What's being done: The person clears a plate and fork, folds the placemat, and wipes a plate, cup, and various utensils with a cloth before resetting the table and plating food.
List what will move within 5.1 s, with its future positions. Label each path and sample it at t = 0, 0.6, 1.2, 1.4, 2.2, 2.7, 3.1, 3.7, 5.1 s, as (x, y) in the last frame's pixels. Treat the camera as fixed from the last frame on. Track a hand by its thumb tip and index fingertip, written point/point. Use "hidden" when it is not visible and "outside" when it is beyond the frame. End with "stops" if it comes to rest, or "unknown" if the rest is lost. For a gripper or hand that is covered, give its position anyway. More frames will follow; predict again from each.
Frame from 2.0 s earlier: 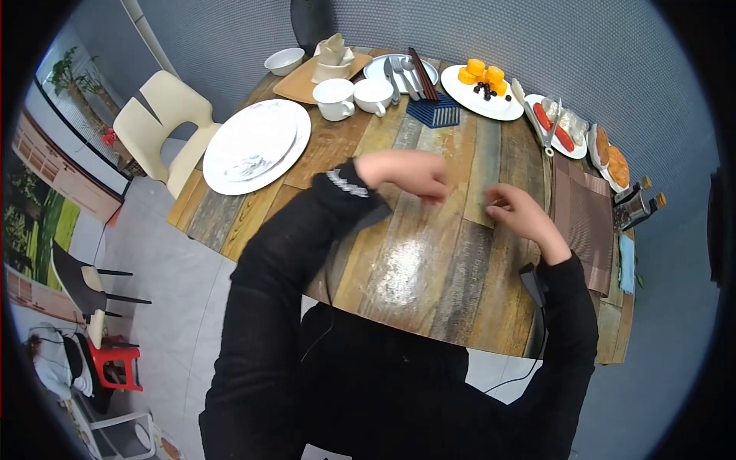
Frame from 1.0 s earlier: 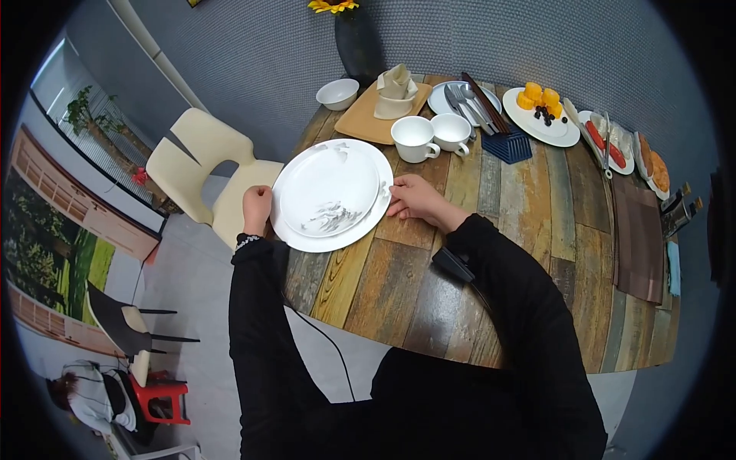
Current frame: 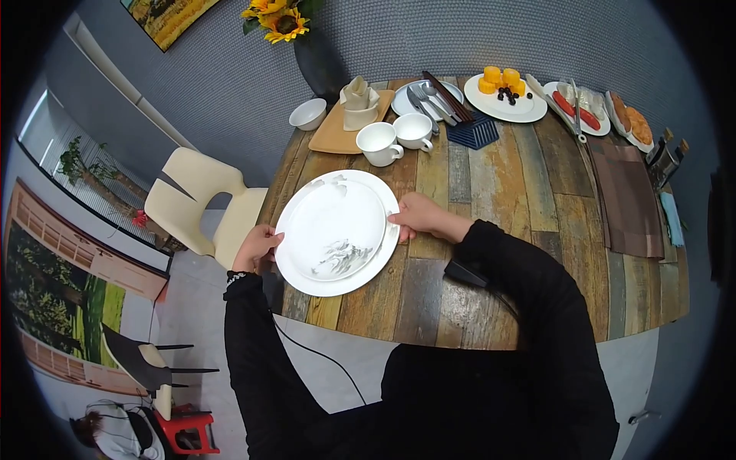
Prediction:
smaller white plate with grey landscape print: (335, 228) (444, 232) (538, 200) (544, 191) (550, 178) stops
large white plate with bamboo print: (337, 233) (441, 239) (533, 208) (539, 198) (544, 185) stops
light blue cloth: (672, 219) (672, 219) (672, 219) (672, 219) (672, 219) (672, 219) (669, 215) (672, 200) (531, 240)
left hand: (282, 234)/(278, 237) (375, 229)/(366, 232) (481, 193)/(467, 193) (493, 181)/(478, 182) (502, 168)/(487, 174) (479, 165)/(480, 171) (475, 160)/(477, 168) (479, 163)/(481, 167) (534, 231)/(535, 224)
right hand: (391, 219)/(398, 227) (509, 228)/(516, 237) (587, 201)/(593, 210) (591, 194)/(596, 202) (592, 177)/(596, 180) (657, 187)/(657, 185) (675, 228)/(680, 228) (677, 198)/(674, 194) (537, 258)/(532, 207)

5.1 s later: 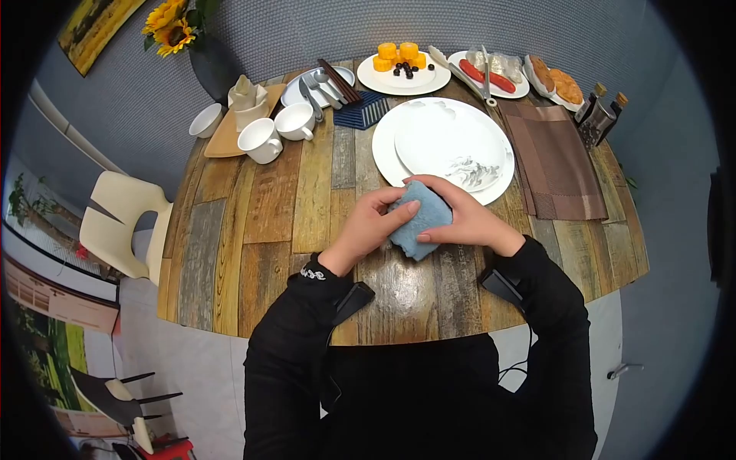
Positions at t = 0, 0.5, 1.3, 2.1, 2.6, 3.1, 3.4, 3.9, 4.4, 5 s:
smaller white plate with grey landscape print: (450, 146) (450, 146) (447, 145) (362, 180) (321, 213) stops
light blue cloth: (419, 219) (434, 195) (509, 146) (453, 176) (383, 208) (375, 212) (352, 179) (301, 195) (300, 203) (298, 264)
left hand: (415, 208)/(420, 199) (406, 190)/(417, 180) (406, 148)/(391, 134) (308, 163)/(318, 153) (270, 195)/(280, 182) (270, 198)/(280, 185) (275, 199)/(282, 186) (281, 202)/(285, 188) (279, 200)/(279, 183) unknown
right hand: (422, 239)/(411, 181) (423, 200)/(419, 178) (500, 136)/(496, 136) (449, 166)/(440, 162) (388, 206)/(384, 195) (389, 215)/(386, 203) (385, 186)/(377, 161) (342, 211)/(321, 197) (347, 210)/(320, 201) (338, 266)/(313, 270)

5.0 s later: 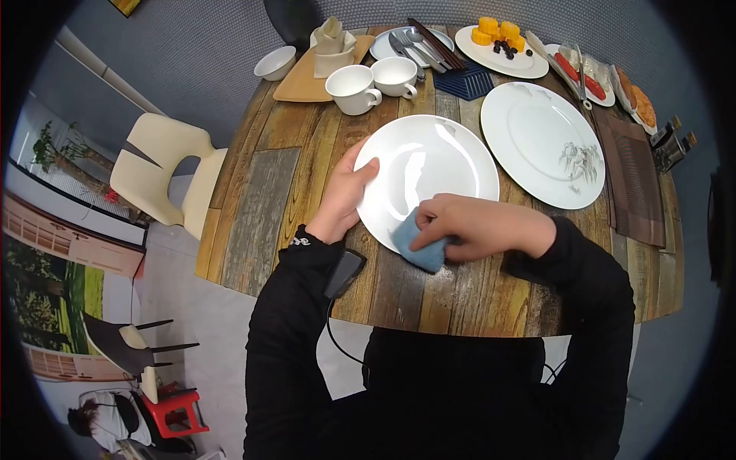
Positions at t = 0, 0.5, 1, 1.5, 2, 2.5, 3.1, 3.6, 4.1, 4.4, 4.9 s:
light blue cloth: (421, 242) (399, 151) (423, 255) (378, 152) (384, 226) (468, 249) (460, 223) (450, 153) (479, 244) (434, 228) (382, 165)
right hand: (452, 247)/(422, 248) (423, 163)/(400, 148) (447, 247)/(418, 249) (405, 166)/(381, 149) (412, 226)/(382, 227) (489, 238)/(463, 248) (489, 226)/(465, 229) (480, 164)/(456, 159) (506, 250)/(484, 250) (463, 233)/(438, 232) (407, 175)/(385, 175)

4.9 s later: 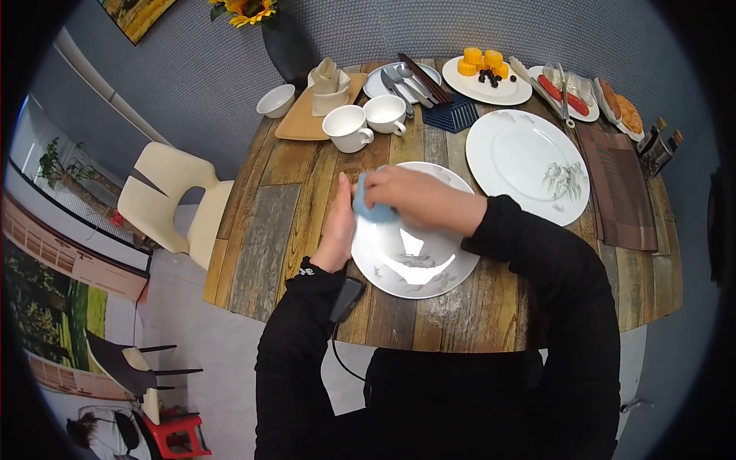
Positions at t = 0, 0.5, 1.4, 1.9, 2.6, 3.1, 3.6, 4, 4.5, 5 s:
smaller white plate with grey landscape print: (416, 230) (417, 227) (418, 226) (419, 225) (417, 225) (418, 224) (418, 229) (415, 221) (414, 178) (406, 190)
light blue cloth: (373, 200) (447, 201) (387, 234) (455, 288) (465, 282) (516, 235) (533, 228) stops
left hand: (342, 177)/(379, 184) (374, 193)/(378, 184) (369, 192)/(373, 182) (371, 192)/(376, 182) (373, 193)/(378, 184) (372, 195)/(377, 184) (372, 195)/(378, 185) (360, 187)/(375, 176) (303, 180)/(342, 181) (345, 189)/(364, 171)
right hand: (396, 207)/(376, 209) (469, 207)/(450, 203) (416, 245)/(385, 238) (477, 285)/(458, 291) (488, 276)/(468, 282) (537, 246)/(518, 233) (474, 260)/(456, 243) (469, 251)/(446, 245) (477, 209)/(463, 190) (473, 190)/(459, 181)

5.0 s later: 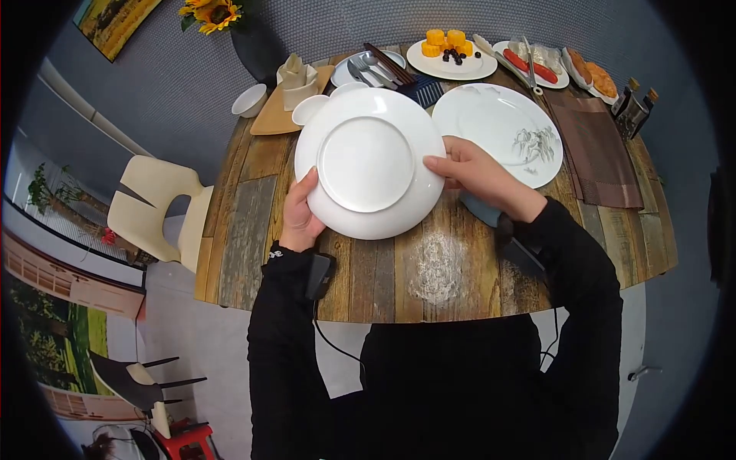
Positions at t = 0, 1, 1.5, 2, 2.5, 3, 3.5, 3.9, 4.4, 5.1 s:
smaller white plate with grey landscape print: (369, 163) (372, 183) (372, 183) (373, 185) (375, 188) stops
light blue cloth: (481, 207) (448, 173) (352, 149) (380, 197) (364, 174) (358, 154) (393, 198) (353, 122) (332, 194) (326, 146)
left hand: (312, 169)/(330, 152) (324, 171)/(345, 164) stops
right hand: (432, 154)/(420, 150) (463, 186)/(443, 166) (369, 164)/(357, 152) (403, 206)/(379, 201) (394, 181)/(373, 177) (382, 162)/(363, 155) (419, 206)/(402, 199) (374, 137)/(359, 126) (366, 211)/(339, 209) (346, 161)/(329, 149)

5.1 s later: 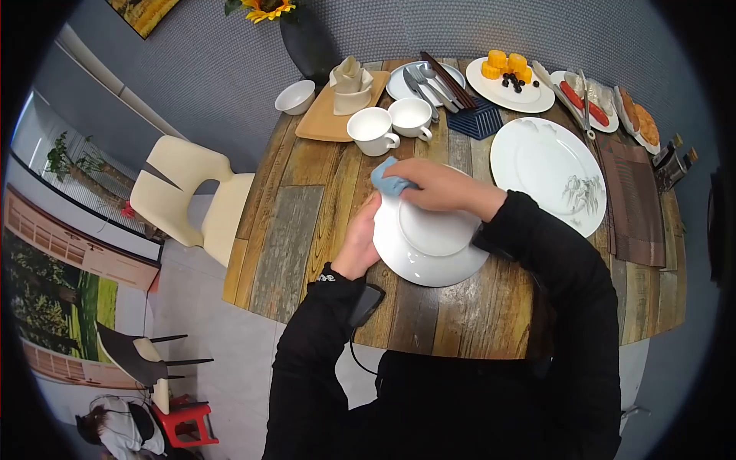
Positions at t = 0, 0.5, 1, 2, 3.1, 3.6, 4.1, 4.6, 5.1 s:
light blue cloth: (392, 177) (380, 218) (440, 282) (499, 271) (395, 200) (455, 180) (388, 178) (446, 163) (481, 199)
left hand: (375, 192)/(400, 188) (352, 187)/(394, 187) (396, 201)/(402, 187) (399, 202)/(406, 188) (404, 213)/(403, 189) (402, 209)/(403, 189) (401, 211)/(400, 186) (402, 207)/(401, 186) (398, 205)/(398, 185)
right hand: (408, 193)/(390, 176) (407, 234)/(380, 226) (470, 288)/(443, 294) (527, 268)/(500, 280) (426, 208)/(396, 203) (472, 193)/(455, 176) (399, 203)/(386, 188) (453, 178)/(446, 158) (492, 223)/(482, 194)

